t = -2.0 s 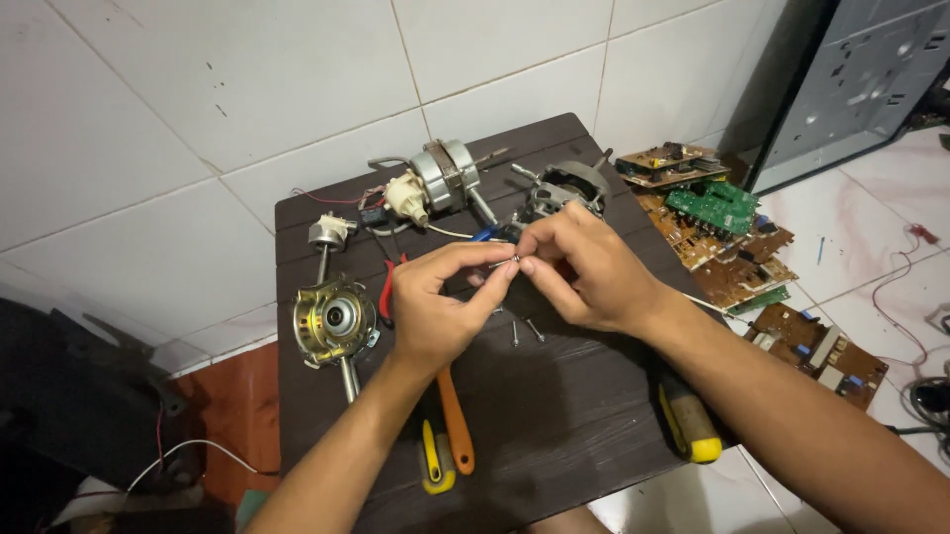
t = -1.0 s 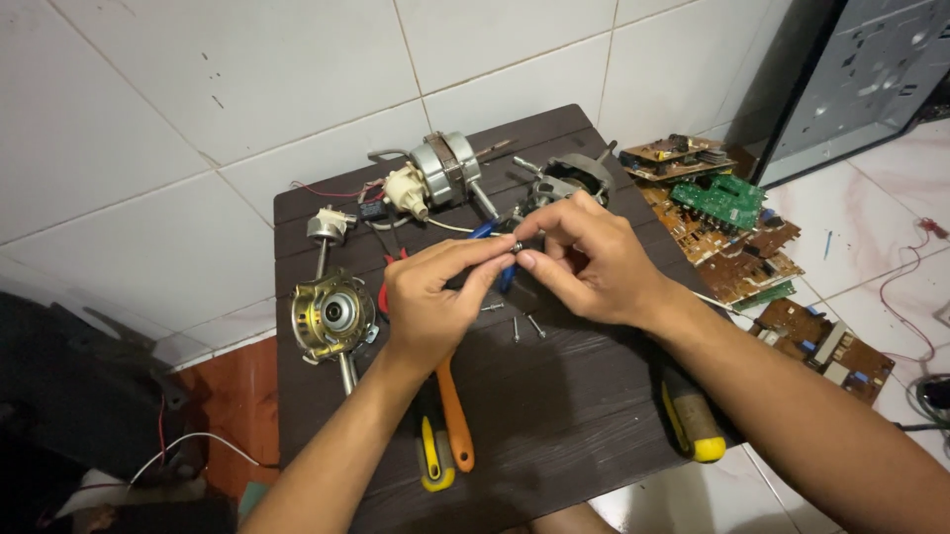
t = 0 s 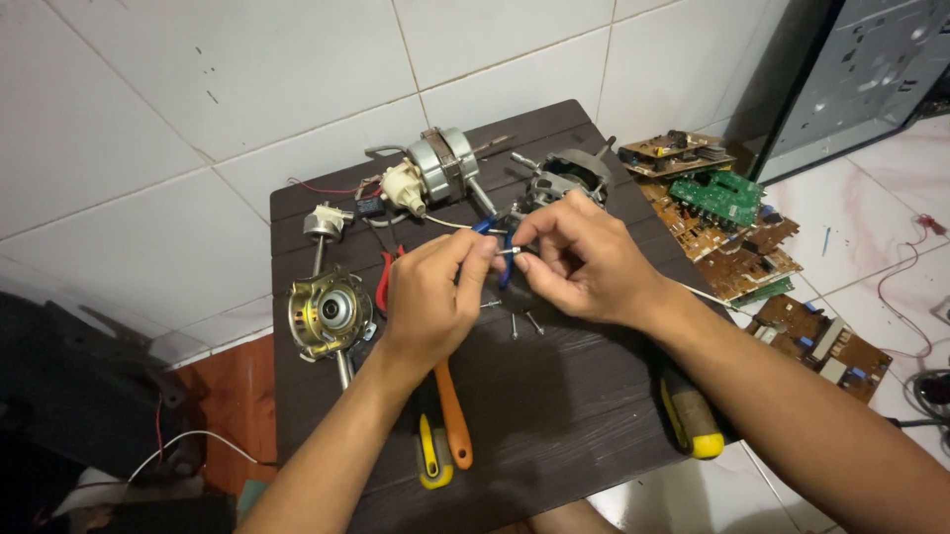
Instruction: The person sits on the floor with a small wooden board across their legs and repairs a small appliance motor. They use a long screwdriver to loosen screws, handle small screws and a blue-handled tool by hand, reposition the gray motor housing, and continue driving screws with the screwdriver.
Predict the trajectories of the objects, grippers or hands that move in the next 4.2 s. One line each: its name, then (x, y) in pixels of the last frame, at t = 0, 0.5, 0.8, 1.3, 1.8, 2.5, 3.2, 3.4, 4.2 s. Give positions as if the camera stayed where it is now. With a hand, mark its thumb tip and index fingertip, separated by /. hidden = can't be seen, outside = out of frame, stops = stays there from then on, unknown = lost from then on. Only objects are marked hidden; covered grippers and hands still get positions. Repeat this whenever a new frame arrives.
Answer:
small silver screw: (508, 251) (511, 249) (498, 232) (494, 309) hidden hidden (486, 299) stops
small silver screw: (534, 322) (534, 322) (534, 322) (534, 322) (534, 322) (521, 279) (514, 250) (513, 251) (508, 239)
small silver screw: (490, 304) (490, 304) (490, 304) (510, 309) stops
left hand: (491, 239)/(497, 249) (499, 252)/(503, 252) (483, 242)/(480, 241) (491, 313)/(489, 299) (502, 319)/(502, 297) (518, 302)/(515, 281) (507, 257)/(506, 249) (503, 255)/(506, 244) (497, 246)/(505, 239)
right hand: (522, 260)/(525, 237) (522, 259)/(524, 235) (525, 292)/(528, 276) (516, 306)/(518, 293) (554, 311)/(547, 300) (537, 292)/(540, 275) (513, 276)/(533, 248) (524, 265)/(521, 237) (525, 241)/(527, 229)

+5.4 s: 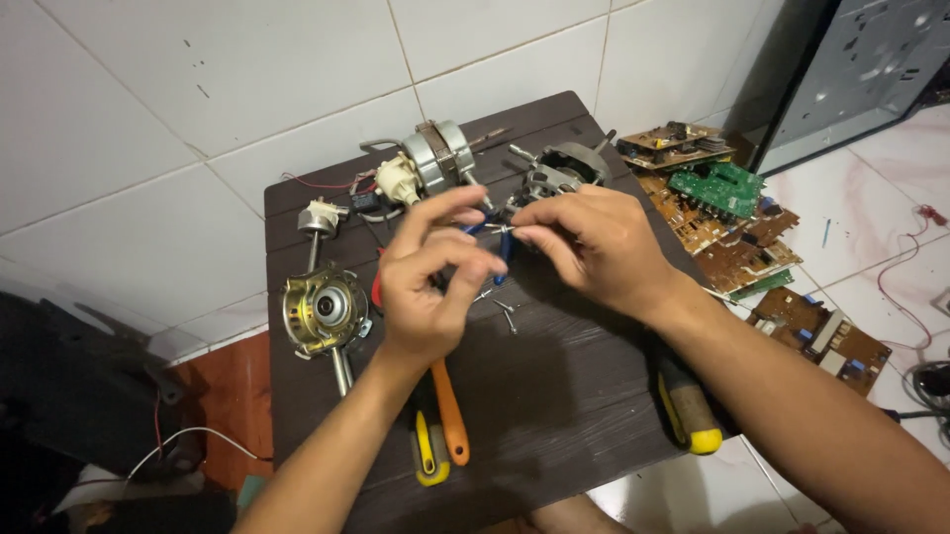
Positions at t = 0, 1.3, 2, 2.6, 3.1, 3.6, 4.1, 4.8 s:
small silver screw: (484, 294) (484, 294) (484, 294) (484, 294) (484, 294) (484, 294) (490, 279) (500, 257)
small silver screw: (499, 227) (495, 226) (492, 219) (495, 224) (499, 228) (505, 254) (516, 301) (517, 301)
left hand: (487, 253)/(494, 251) (478, 230)/(475, 231) (474, 225)/(472, 222) (475, 227)/(473, 223) (479, 229)/(477, 227) (492, 252)/(488, 249) (492, 327)/(495, 308) (508, 264)/(507, 239)
right hand: (521, 235)/(525, 221) (513, 283)/(545, 267) (515, 283)/(554, 278) (516, 272)/(521, 240) (521, 256)/(550, 264) (518, 269)/(517, 252) (535, 302)/(525, 291) (533, 246)/(521, 231)

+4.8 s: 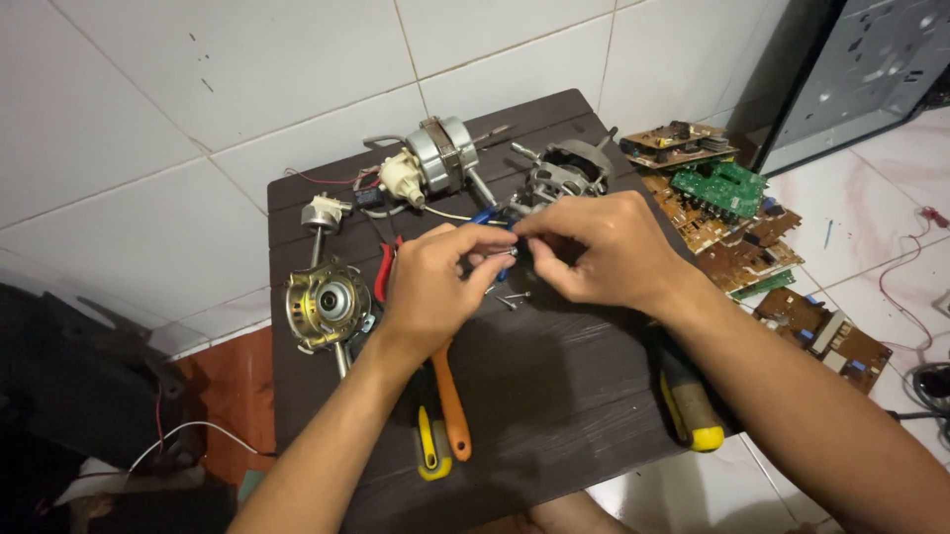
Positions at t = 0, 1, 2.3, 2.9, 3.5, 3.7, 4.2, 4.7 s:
small silver screw: (502, 252) (504, 283) (496, 260) (506, 259) (500, 297) (490, 286) hidden hidden
left hand: (510, 259)/(509, 234) (503, 287)/(488, 258) (501, 266)/(495, 254) (504, 261)/(499, 250) (494, 310)/(496, 295) (488, 298)/(484, 286) (496, 320)/(502, 293) (497, 313)/(499, 304)
right hand: (534, 241)/(523, 226) (526, 292)/(526, 279) (518, 263)/(519, 249) (520, 260)/(523, 248) (526, 245)/(525, 236) (529, 260)/(527, 248) (547, 312)/(523, 288) (544, 312)/(540, 298)

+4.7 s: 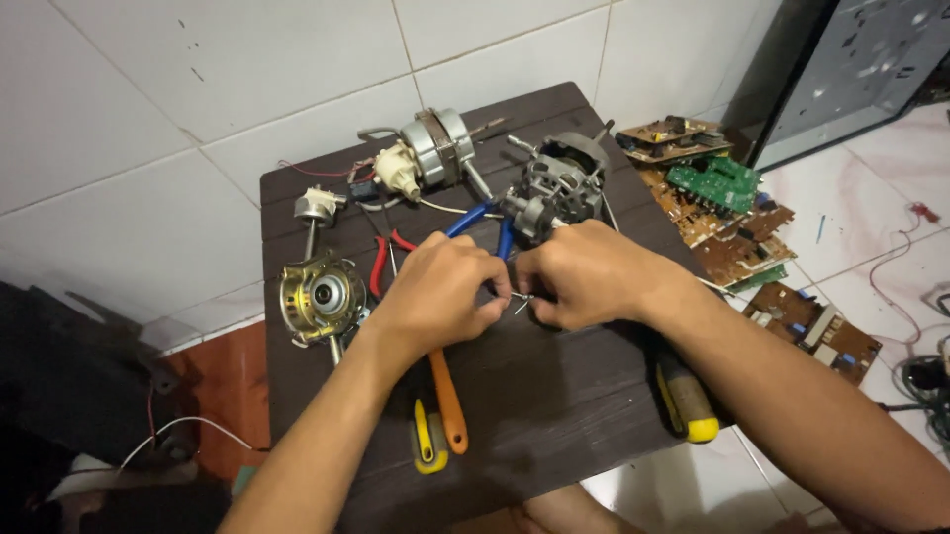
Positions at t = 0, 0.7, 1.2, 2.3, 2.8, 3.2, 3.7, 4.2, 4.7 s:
small silver screw: (520, 295) (518, 297) hidden (501, 221) (493, 228) stops
left hand: (494, 308)/(496, 299) (503, 308)/(500, 294) (491, 238)/(496, 223) (489, 233)/(501, 216) (499, 235)/(501, 219) (500, 237)/(501, 217) (499, 237)/(499, 222) stops
right hand: (541, 307)/(536, 293) (547, 307)/(538, 294) (532, 283)/(533, 273) (523, 230)/(521, 213) (523, 235)/(519, 216) stops

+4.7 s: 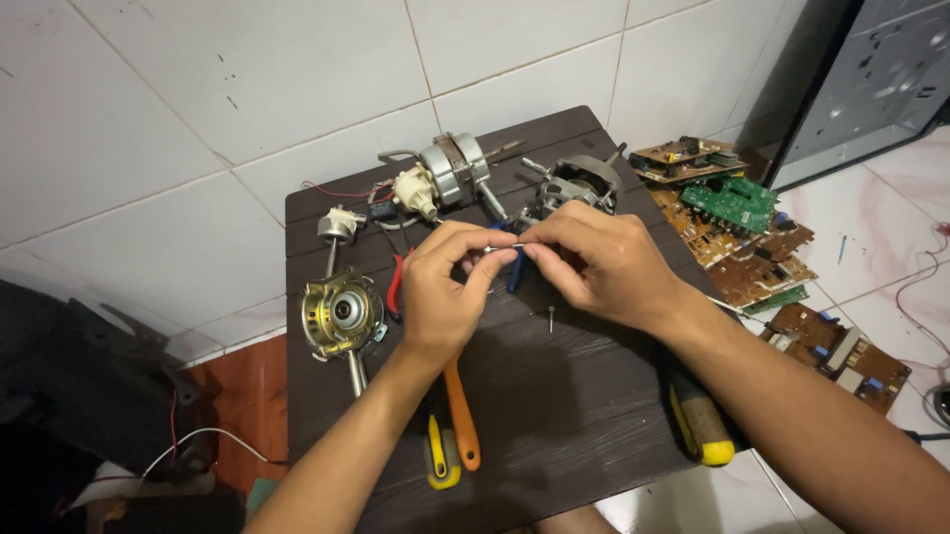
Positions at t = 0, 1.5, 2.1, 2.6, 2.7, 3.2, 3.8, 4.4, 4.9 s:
small silver screw: (508, 246) (546, 313) hidden hidden hidden hidden hidden hidden hidden
small silver screw: hidden hidden (536, 332) (535, 330) (536, 330) (538, 327) (530, 329) (547, 324) (561, 322)
left hand: (511, 253)/(507, 239) (508, 292)/(535, 272) (518, 323)/(537, 290) (533, 342)/(532, 309) (537, 344)/(535, 310) (534, 325)/(535, 305) (535, 317)/(534, 305) (539, 315)/(536, 307) (548, 319)/(537, 305)
right hand: (529, 253)/(529, 238) (565, 325)/(535, 306) (578, 331)/(547, 324) (564, 335)/(544, 322) (563, 335)/(545, 319) (563, 332)/(556, 322) (563, 337)/(555, 325) (571, 334)/(565, 321) (579, 333)/(575, 323)

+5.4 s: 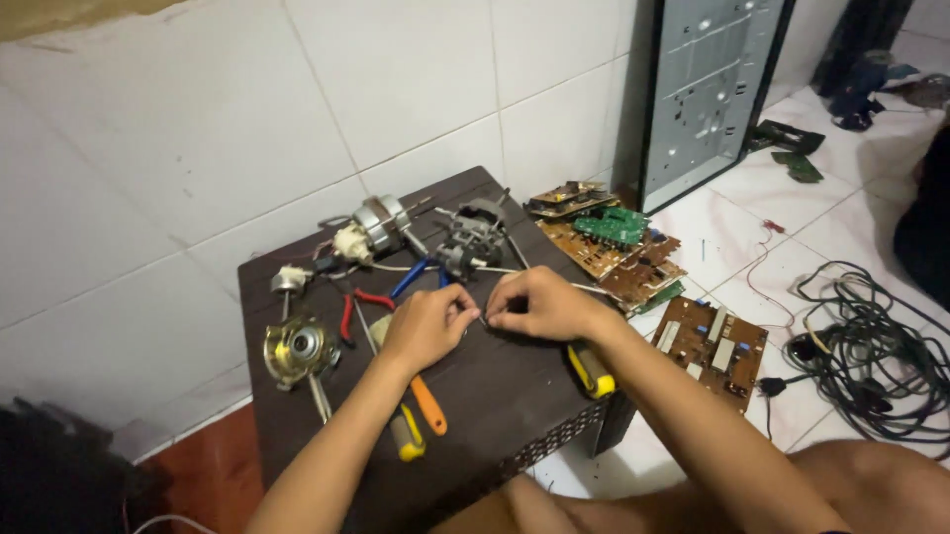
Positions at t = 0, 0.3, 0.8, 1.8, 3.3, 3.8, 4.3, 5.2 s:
red-handled soldering iron: hidden hidden hidden hidden (845, 357) (752, 345) (736, 340) (597, 267)
right hand: (497, 326)/(495, 318) (502, 318)/(501, 311) (497, 321)/(498, 314) (847, 394)/(851, 392) (865, 402)/(862, 354) (774, 350)/(753, 347) (754, 341)/(737, 342) (591, 301)/(586, 290)

